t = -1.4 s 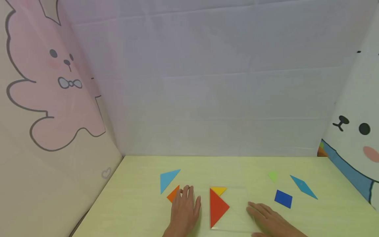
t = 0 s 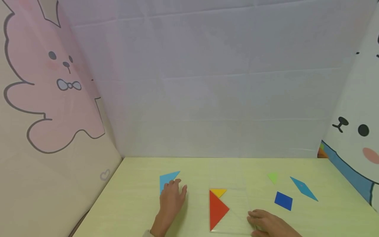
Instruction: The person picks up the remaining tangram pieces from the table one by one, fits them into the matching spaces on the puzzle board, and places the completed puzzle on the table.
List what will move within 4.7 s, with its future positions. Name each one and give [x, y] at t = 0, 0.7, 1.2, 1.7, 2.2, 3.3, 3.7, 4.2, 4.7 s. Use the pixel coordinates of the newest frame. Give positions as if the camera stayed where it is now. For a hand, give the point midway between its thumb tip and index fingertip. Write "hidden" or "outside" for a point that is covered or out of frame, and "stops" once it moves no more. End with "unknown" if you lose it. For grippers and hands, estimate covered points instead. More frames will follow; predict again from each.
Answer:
left hand: [182, 184] [174, 179] [172, 178] [167, 177] [166, 180] stops

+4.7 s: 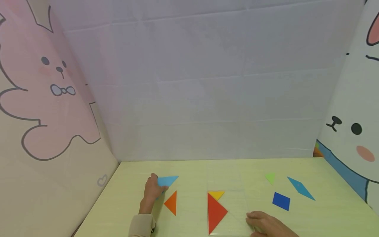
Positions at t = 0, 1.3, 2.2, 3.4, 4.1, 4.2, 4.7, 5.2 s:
large light blue triangle: [165, 182] [168, 184] [177, 181] [202, 192] [214, 205] [216, 207] [222, 215] [228, 221]
left hand: [161, 183] [162, 180] [174, 177] [200, 186] [213, 198] [215, 200] [222, 208] [227, 213]

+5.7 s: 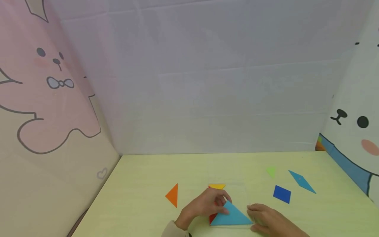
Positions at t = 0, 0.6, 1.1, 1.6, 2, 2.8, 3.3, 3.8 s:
left hand: [229, 209] [230, 211] [230, 211] [231, 211] [231, 211] [230, 214] [230, 218] [232, 224]

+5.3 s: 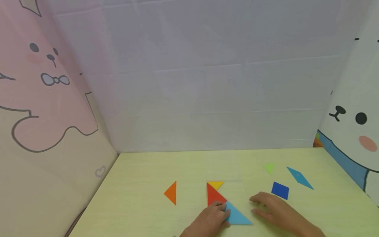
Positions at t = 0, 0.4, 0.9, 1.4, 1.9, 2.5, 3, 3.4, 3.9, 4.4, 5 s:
right hand: [249, 207] [253, 202] [260, 195] [267, 190] [274, 185] [282, 180] [290, 178] [296, 176] [300, 176] stops

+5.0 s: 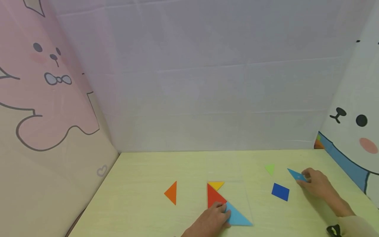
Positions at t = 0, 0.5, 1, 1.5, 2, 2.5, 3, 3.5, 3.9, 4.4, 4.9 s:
blue parallelogram: [300, 178] [300, 178] [300, 181] [296, 182] [287, 183] [280, 185] [272, 187] [266, 188] [261, 191] [255, 194] [250, 198]
right hand: [301, 178] [299, 174] [299, 175] [295, 175] [286, 176] [279, 178] [272, 181] [266, 183] [260, 187] [254, 190] [249, 194]

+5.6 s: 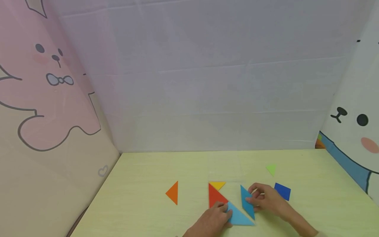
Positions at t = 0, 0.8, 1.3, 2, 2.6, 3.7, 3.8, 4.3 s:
right hand: [246, 198] [245, 201] [244, 202] [245, 203] [244, 203] [244, 203] [244, 203] [239, 208]

